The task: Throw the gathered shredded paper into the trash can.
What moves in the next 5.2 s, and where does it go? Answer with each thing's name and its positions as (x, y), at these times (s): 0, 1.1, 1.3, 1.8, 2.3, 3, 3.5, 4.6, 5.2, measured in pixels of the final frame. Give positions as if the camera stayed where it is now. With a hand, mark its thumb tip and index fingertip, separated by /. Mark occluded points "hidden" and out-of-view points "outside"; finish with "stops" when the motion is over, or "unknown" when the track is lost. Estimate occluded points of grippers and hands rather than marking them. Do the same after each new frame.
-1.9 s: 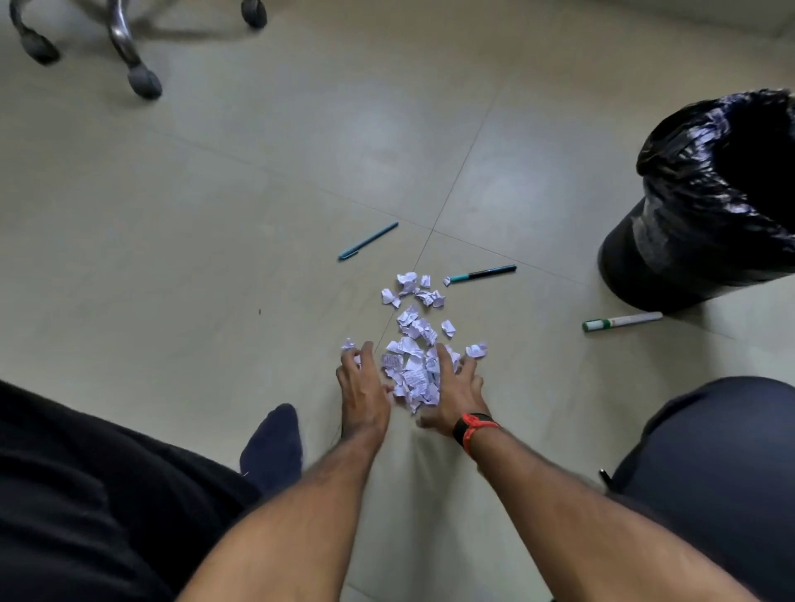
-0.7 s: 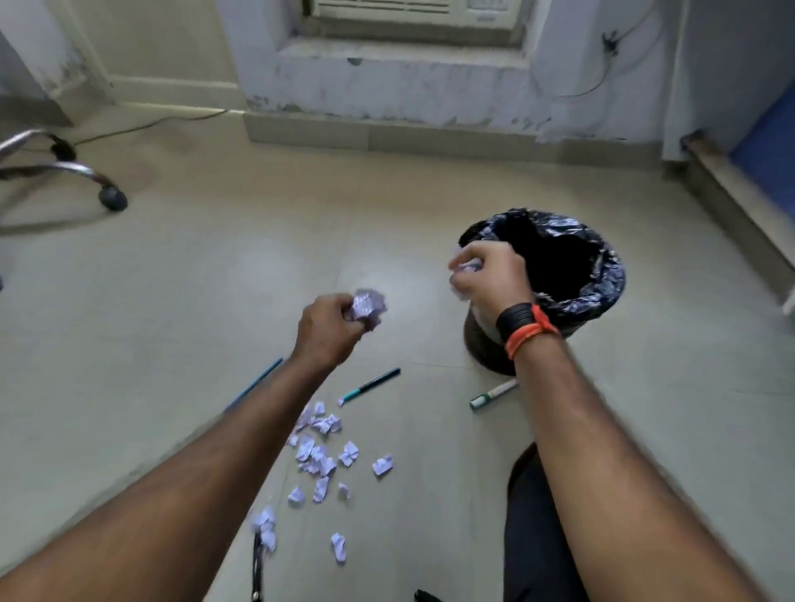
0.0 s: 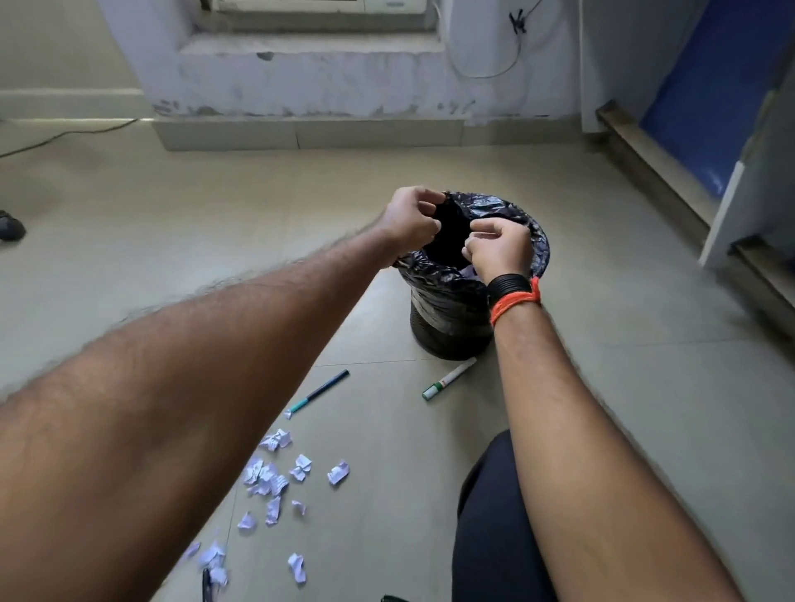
crumpled white paper scraps: (470, 266) (257, 473) (261, 480) (265, 477) (254, 485) (259, 505) (287, 517) (292, 521) (286, 362)
left hand: (429, 229)/(439, 206) (185, 547)/(165, 553) (205, 519)/(220, 503) (188, 532)/(199, 515) (215, 477)/(224, 449) (194, 530)/(216, 498) (241, 566)/(224, 507) (253, 548)/(259, 535) (224, 393)/(234, 388)
right hand: (471, 246)/(466, 229) (295, 497)/(302, 471) (316, 449)/(315, 435) (277, 426)/(263, 406) (262, 449)/(251, 439) (270, 469)/(246, 447) (311, 471)/(294, 452) (278, 532)/(277, 520) (296, 382)/(287, 373)

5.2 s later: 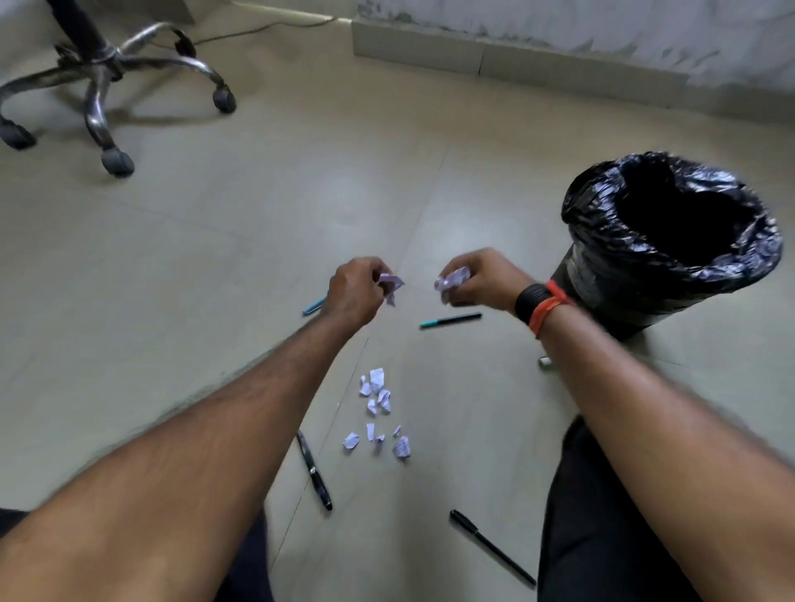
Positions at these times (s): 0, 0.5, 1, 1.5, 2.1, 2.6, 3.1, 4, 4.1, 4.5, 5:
crumpled white paper scraps: (422, 283) (688, 195) (376, 412) (376, 412) (384, 430) (380, 434) (377, 417) (595, 206) (650, 198) (654, 233) (654, 233)
left hand: (382, 288)/(390, 287) (662, 188)/(676, 185) (519, 244)/(524, 236) (344, 443)/(351, 378) (393, 460)/(364, 400) (376, 442)/(369, 420) (354, 412)/(358, 418) (525, 199)/(514, 207) (592, 182)/(580, 185) (674, 183)/(671, 174) (395, 290)/(399, 282)
right hand: (448, 300)/(441, 289) (699, 219)/(707, 191) (548, 257)/(546, 250) (399, 441)/(405, 390) (393, 422)/(380, 407) (396, 444)/(384, 418) (395, 418)/(387, 417) (582, 222)/(584, 218) (633, 218)/(636, 211) (683, 215)/(698, 194) (441, 296)/(436, 291)

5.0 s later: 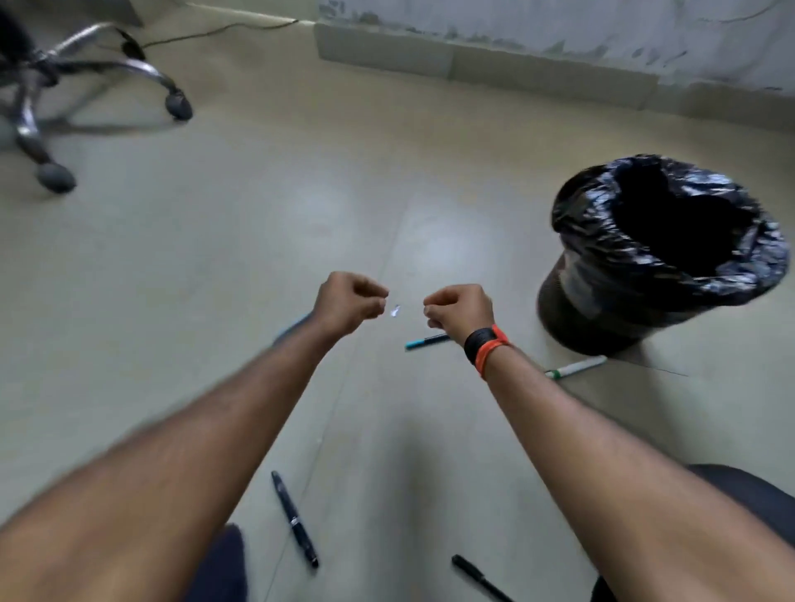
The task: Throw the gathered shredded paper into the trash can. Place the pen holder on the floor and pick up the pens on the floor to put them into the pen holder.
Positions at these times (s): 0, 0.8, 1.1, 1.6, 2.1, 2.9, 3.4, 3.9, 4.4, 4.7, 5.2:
crumpled white paper scraps: (395, 310) (386, 307) (369, 308) (387, 285) (641, 180) (641, 273) stops
left hand: (380, 312)/(383, 303) (309, 439)/(315, 430) (320, 433)/(306, 442) (295, 407)/(292, 413) (560, 181)/(552, 188) (617, 141)/(635, 146) unknown
right hand: (430, 315)/(425, 310) (389, 310)/(389, 316) (374, 312)/(372, 317) (394, 295)/(389, 297) (647, 171)/(641, 193) (698, 208)/(686, 189) unknown

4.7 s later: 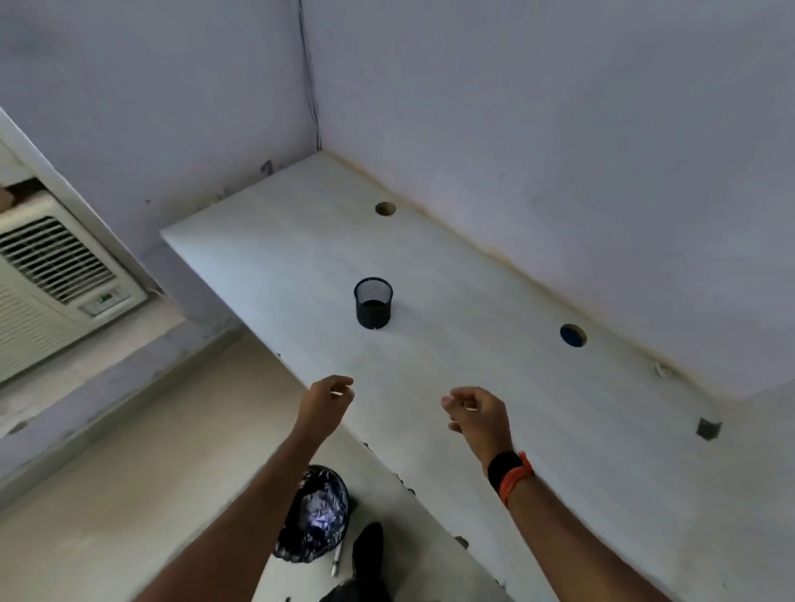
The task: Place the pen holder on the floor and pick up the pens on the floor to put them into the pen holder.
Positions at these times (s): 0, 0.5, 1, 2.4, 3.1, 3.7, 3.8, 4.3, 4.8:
black mesh pen holder: (373, 303) (373, 303) (373, 316) outside outside outside stops
left hand: (349, 393)/(351, 385) (315, 356)/(320, 351) (313, 381)/(318, 375) outside outside outside outside outside outside
right hand: (444, 402)/(448, 399) (349, 316)/(399, 292) (353, 323)/(384, 302) outside outside outside outside outside outside

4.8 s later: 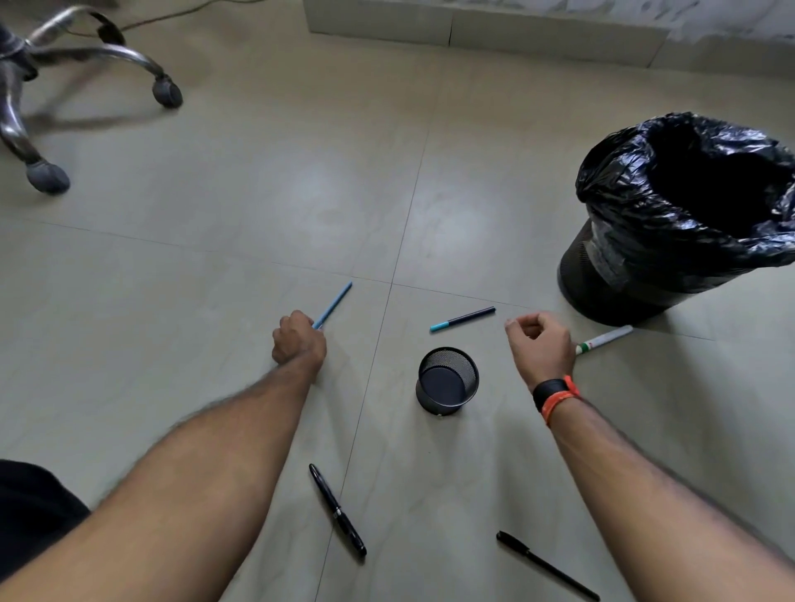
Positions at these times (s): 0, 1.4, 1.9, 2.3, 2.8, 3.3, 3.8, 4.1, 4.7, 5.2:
blue pen: (328, 312) (420, 333) (437, 327) (432, 323) (432, 367) (433, 355) stops
black pen with teal end: (462, 320) (480, 319) (467, 364) (446, 364) stops
white marker with green cap: (602, 340) (602, 340) (602, 340) (602, 340) (603, 340) (596, 341) (522, 350) (511, 308) (466, 340) (461, 375)
thick glossy black pen: (337, 511) (337, 511) (337, 511) (337, 511) (337, 511) (337, 511) (337, 511) (338, 512) (372, 363) (436, 348)
left hand: (319, 329)/(312, 325) (425, 312)/(422, 310) (439, 305)/(437, 301) (428, 298)/(426, 293) (431, 348)/(426, 344) (396, 350)/(388, 348) (352, 440)/(347, 442) (345, 505)/(313, 500) (370, 360)/(372, 336) (449, 353)/(436, 350)
right hand: (511, 320)/(514, 327) (485, 306)/(490, 295) (463, 355)/(467, 351) (485, 329)/(489, 342) (576, 359)/(576, 347) (586, 369)/(572, 350) (518, 324)/(518, 321) (517, 275)/(519, 275) (469, 319)/(474, 313) (462, 368)/(464, 363)

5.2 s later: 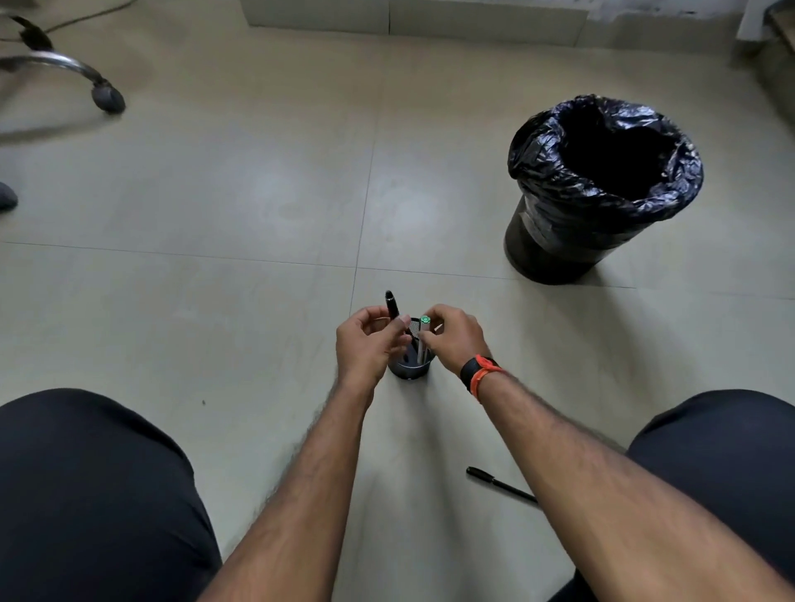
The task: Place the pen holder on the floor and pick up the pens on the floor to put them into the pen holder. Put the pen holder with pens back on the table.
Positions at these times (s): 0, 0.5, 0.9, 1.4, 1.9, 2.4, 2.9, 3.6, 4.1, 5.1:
black mesh pen holder: (411, 351) (411, 351) (411, 351) (411, 351) (411, 351) (411, 351) (411, 351) (411, 351) (411, 351) (631, 350)
blue pen: (400, 325) (400, 325) (400, 325) (400, 325) (400, 325) (400, 325) (400, 325) (400, 325) (400, 325) (614, 188)
white marker with green cap: (424, 340) (419, 330) (419, 330) (419, 330) (419, 330) (419, 330) (419, 330) (419, 330) (419, 330) (722, 214)
thick glossy black pen: (396, 317) (404, 340) (399, 342) (414, 355) (414, 355) (414, 355) (414, 355) (414, 355) (414, 355) hidden
slim matte black pen: (504, 487) (504, 487) (492, 479) (533, 415) (658, 375) (600, 333) (454, 293) (418, 331) (414, 331) (694, 207)
black pen with metal trim: (607, 456) (607, 456) (607, 456) (618, 463) (624, 467) (569, 448) (414, 343) (394, 329) (403, 329) (586, 230)
left hand: (407, 319)/(396, 318) (413, 338)/(404, 332) (406, 335)/(397, 320) (485, 348)/(484, 334) (597, 459)/(602, 440) (547, 436)/(550, 435) (411, 361)/(406, 348) (401, 332)/(392, 331) (336, 343)/(351, 342) (325, 364)/(433, 457)
right hand: (422, 333)/(424, 329) (463, 416)/(466, 401) (489, 454)/(483, 437) (516, 392)/(521, 387) (662, 354)/(672, 356) (610, 312)/(618, 311) (462, 277)/(470, 269) (420, 334)/(432, 330) (408, 381)/(440, 342) unknown

